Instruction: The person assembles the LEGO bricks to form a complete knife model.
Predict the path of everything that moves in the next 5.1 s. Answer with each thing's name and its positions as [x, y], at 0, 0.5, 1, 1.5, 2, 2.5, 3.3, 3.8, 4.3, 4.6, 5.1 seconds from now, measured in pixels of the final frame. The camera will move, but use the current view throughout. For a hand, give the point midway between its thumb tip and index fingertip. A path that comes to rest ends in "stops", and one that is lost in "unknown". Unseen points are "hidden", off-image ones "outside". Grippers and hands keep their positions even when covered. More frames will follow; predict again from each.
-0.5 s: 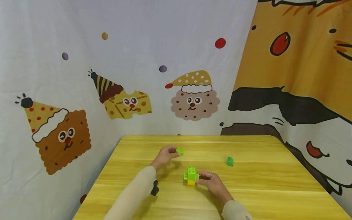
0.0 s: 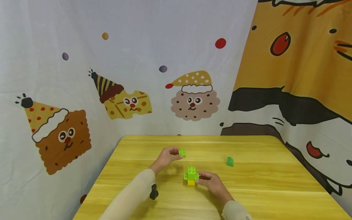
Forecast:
small lime green square brick: [182, 153] [184, 155] [187, 157] [190, 162] [191, 166] stops
left hand: [183, 155] [185, 157] [188, 159] [191, 164] [192, 168] stops

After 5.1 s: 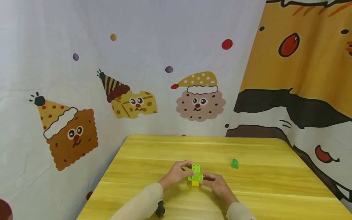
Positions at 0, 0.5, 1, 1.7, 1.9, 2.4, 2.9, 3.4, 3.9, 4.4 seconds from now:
dark green curved brick: [235, 163] [235, 163] [235, 163] [235, 163] [235, 163] [234, 163] [234, 162] [235, 162] [233, 162] [224, 156]
left hand: [197, 170] [195, 172] [190, 176] stops
right hand: [202, 179] [202, 178] [202, 178] [203, 177] [207, 174] [232, 161] [238, 162] [237, 163] [236, 161] [226, 157]

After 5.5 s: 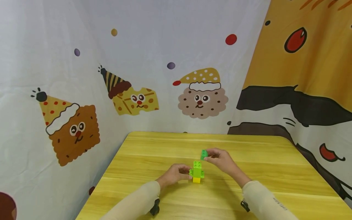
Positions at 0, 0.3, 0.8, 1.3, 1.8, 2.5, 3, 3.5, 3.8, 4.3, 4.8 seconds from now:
dark green curved brick: [204, 155] [200, 157] [197, 160] stops
right hand: [205, 156] [201, 159] [198, 162] [197, 163] [197, 162] [197, 163] [197, 164] stops

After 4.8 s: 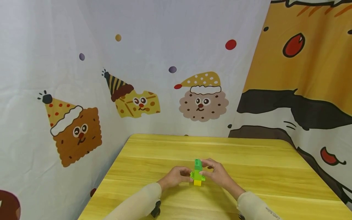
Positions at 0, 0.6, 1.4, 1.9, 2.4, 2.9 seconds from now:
small lime green square brick: [197, 172] [197, 172] [197, 168] [197, 166] [197, 165] [197, 163]
dark green curved brick: [198, 164] [198, 164] [197, 161] [197, 159] [197, 157] [197, 155]
left hand: [194, 178] [195, 176] [193, 171] [194, 170] [194, 168] [195, 167]

